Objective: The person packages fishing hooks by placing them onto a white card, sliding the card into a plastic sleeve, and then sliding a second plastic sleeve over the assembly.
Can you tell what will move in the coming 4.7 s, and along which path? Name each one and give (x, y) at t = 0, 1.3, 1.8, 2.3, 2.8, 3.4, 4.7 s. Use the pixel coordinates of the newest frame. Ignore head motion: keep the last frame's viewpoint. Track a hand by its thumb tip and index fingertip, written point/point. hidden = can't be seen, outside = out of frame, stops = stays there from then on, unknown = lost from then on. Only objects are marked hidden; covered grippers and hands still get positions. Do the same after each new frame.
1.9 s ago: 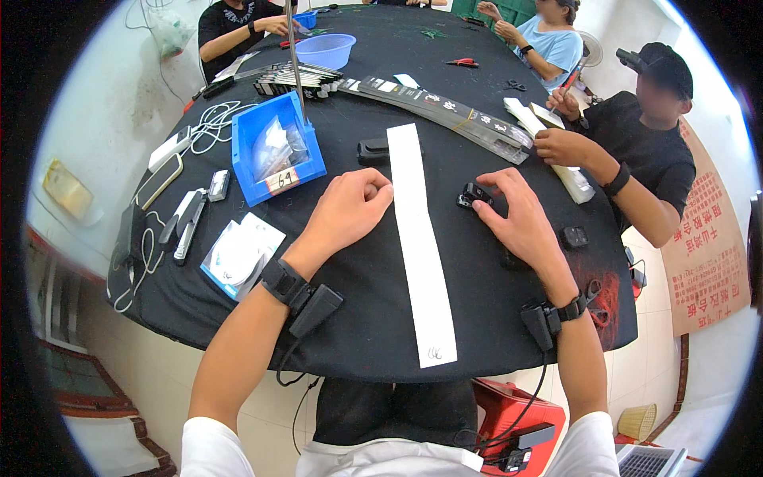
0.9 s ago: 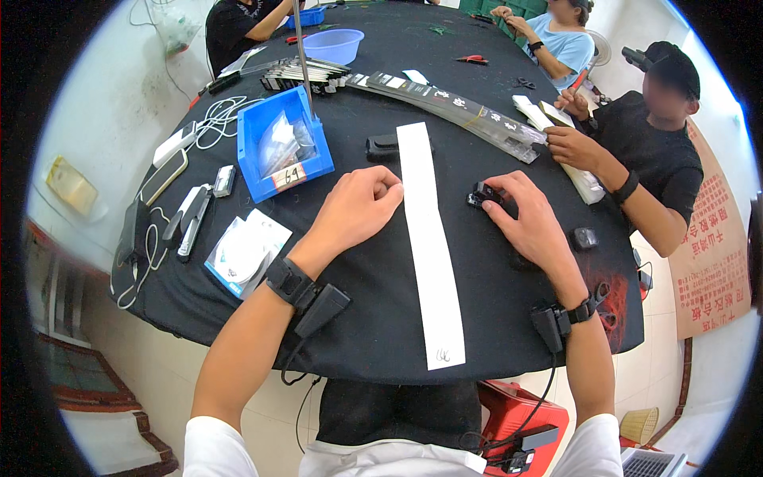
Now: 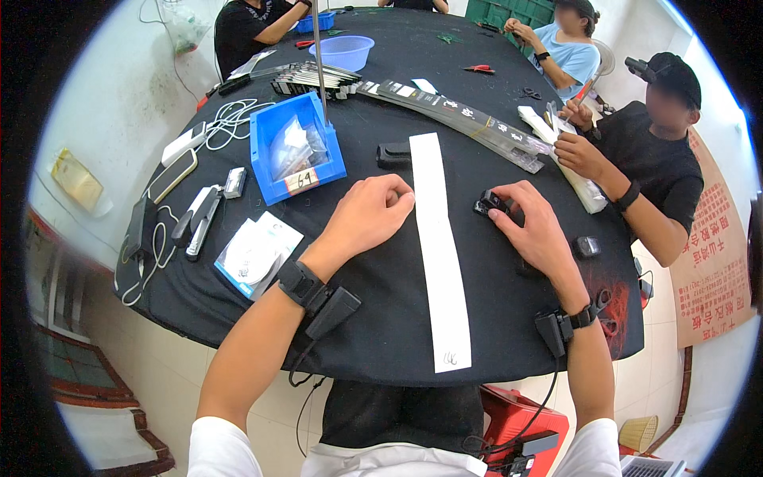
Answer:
long white card: (440, 252) (440, 252) (440, 252) (440, 252) (440, 252) (440, 252) (442, 232)
left hand: (410, 196)/(402, 198) (411, 197)/(405, 199) (406, 201)/(398, 203) (404, 199)/(397, 202) (404, 201)/(398, 203) (411, 192)/(401, 201) (423, 187)/(421, 185)

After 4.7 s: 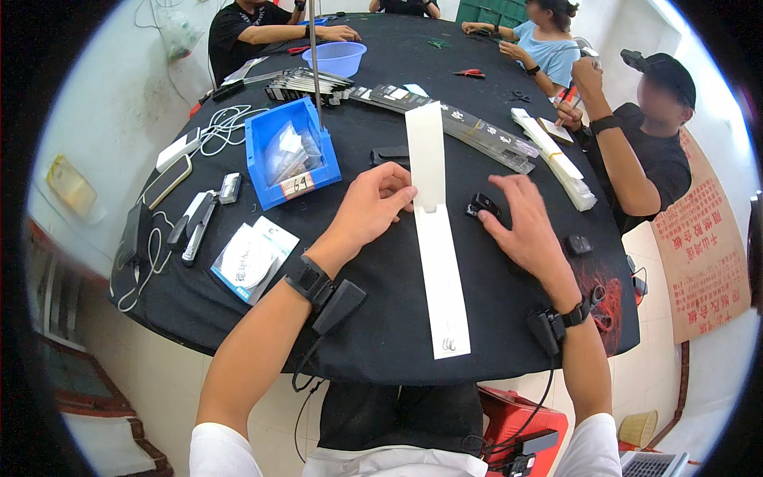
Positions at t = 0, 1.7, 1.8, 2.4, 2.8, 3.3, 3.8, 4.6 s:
long white card: (435, 234) (420, 223) (420, 223) (421, 226) (421, 227) (421, 228) (423, 228) (433, 240)
bunch of fishing hooks with lines: (448, 343) (441, 330) (440, 328) (446, 328) (447, 327) (448, 327) (443, 330) (448, 353)
left hand: (415, 190)/(413, 189) (409, 178)/(406, 176) (406, 177)/(403, 175) (403, 179)/(399, 178) (402, 179)/(400, 178) (402, 180)/(399, 179) (404, 181)/(400, 182) (418, 190)/(415, 191)
right hand: (486, 211)/(492, 187) (446, 262)/(450, 215) (448, 271)/(446, 218) (459, 344)/(431, 304) (460, 337)/(433, 307) (461, 337)/(432, 304) (447, 271)/(448, 244) (441, 262)/(456, 227)

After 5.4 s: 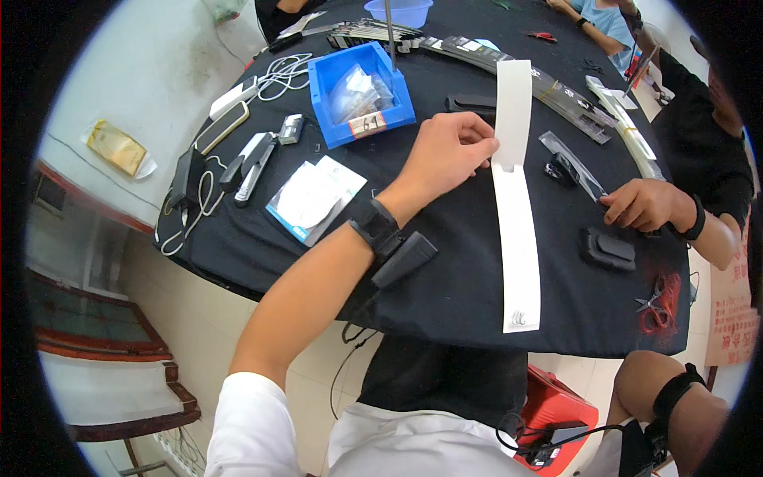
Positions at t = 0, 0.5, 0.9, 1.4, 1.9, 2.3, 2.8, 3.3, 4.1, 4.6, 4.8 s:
long white card: (513, 199) (512, 203) (527, 198) (517, 197) (521, 194) (506, 184) (501, 187) stops
clear plastic sleeve: (575, 169) (575, 169) (575, 169) (575, 169) (575, 169) (575, 169) (575, 169) (575, 169) (612, 130) (558, 202) (539, 216)
bunch of fishing hooks with lines: (517, 317) (517, 322) (525, 319) (518, 318) (524, 316) (511, 310) (506, 314) (500, 311) (507, 312) stops
left hand: (497, 143)/(492, 143) (498, 148)/(493, 148) (514, 141)/(509, 140) (502, 143)/(498, 143) (504, 142)/(500, 141) (486, 132)/(483, 132) (485, 138)/(482, 136) (484, 137)/(478, 136) (489, 142)/(484, 144) (493, 139)/(488, 140) (487, 137)/(483, 138)
right hand: (630, 237)/(615, 226) (647, 192)/(634, 193) (674, 142)/(665, 134) (609, 171)/(598, 158) (636, 210)/(627, 196) (671, 227)/(663, 208) (715, 322)/(714, 304) (591, 170)/(599, 158) (611, 154)/(609, 150) (547, 198)/(549, 188) (532, 208)/(528, 200)

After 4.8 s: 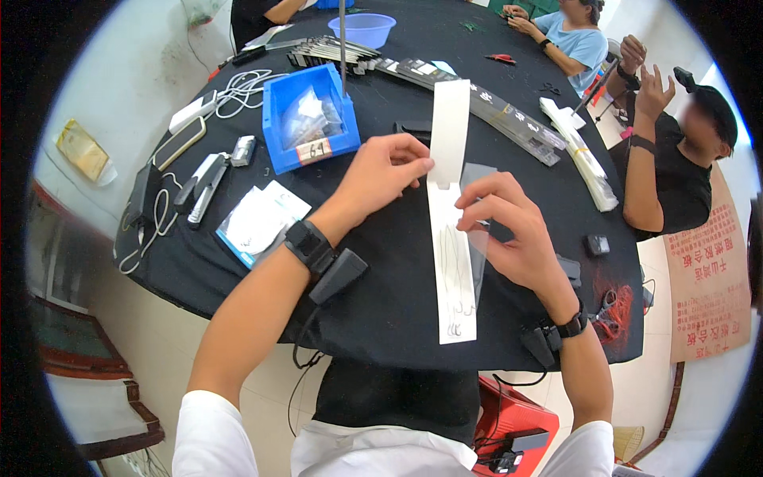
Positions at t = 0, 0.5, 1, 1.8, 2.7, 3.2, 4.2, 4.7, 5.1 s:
long white card: (446, 215) (449, 218) (444, 192) (440, 228) (440, 217) (440, 218) (437, 216) (436, 213) (434, 219)
clear plastic sleeve: (473, 248) (484, 258) (452, 282) (436, 274) (454, 262) (453, 265) (446, 254) stops
bunch of fishing hooks with lines: (454, 329) (454, 329) (462, 329) (473, 318) (468, 316) (467, 317) (463, 314) (462, 313) hidden
right hand: (473, 234)/(469, 228) (485, 240)/(480, 240) (465, 283)/(463, 273) (462, 237)/(427, 218) (436, 238)/(470, 232) (438, 233)/(471, 229) (435, 233)/(463, 231) (434, 236)/(458, 237) (434, 246)/(458, 240)

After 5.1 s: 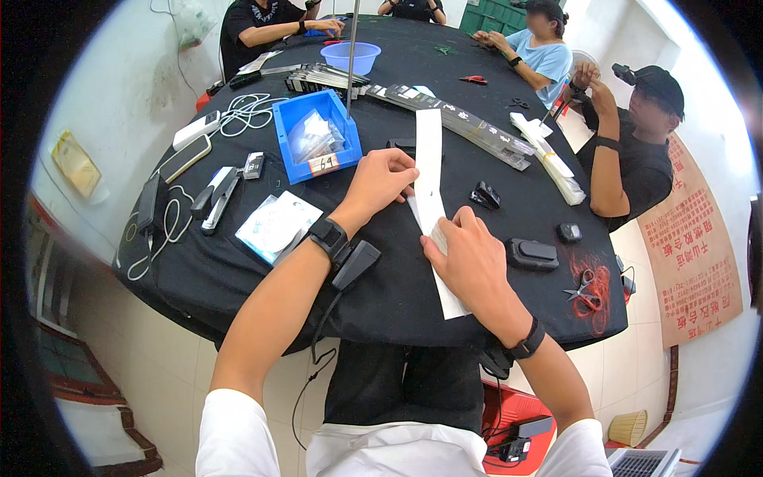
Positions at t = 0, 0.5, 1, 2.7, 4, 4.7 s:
clear plastic sleeve: (438, 244) (442, 282) (464, 309) (418, 178) (418, 176) (422, 168)
left hand: (418, 170)/(415, 172) (412, 168)/(406, 168) (407, 168)/(398, 164) (437, 180)/(434, 178) (448, 183)/(436, 183) (443, 181)/(433, 179)
right hand: (428, 241)/(447, 236) (438, 296)/(449, 267) (460, 338)/(480, 296) (449, 194)/(441, 183) (443, 183)/(442, 122) (413, 163)/(450, 139)

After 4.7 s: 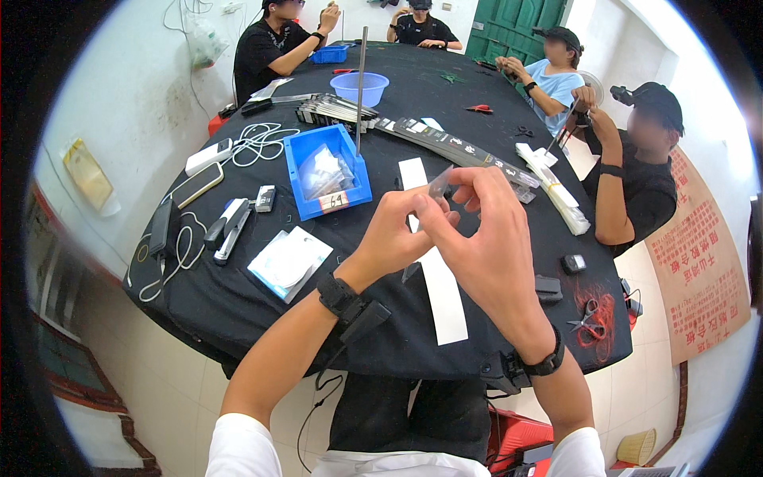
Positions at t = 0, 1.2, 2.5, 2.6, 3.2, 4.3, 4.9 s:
clear plastic sleeve: (429, 209) (429, 207) (426, 211) (427, 211) (430, 212) (427, 213) (448, 217)
left hand: (449, 220)/(440, 218) (448, 221)/(445, 219) (453, 218)/(438, 221) (453, 218)/(438, 221) (456, 218)/(448, 218) (446, 220)/(442, 213) (441, 210)/(451, 194)
right hand: (420, 208)/(456, 181) (425, 200)/(457, 177) (419, 222)/(437, 167) (420, 221)/(438, 168) (460, 178)/(459, 158) (419, 204)/(446, 178) (457, 185)/(479, 169)

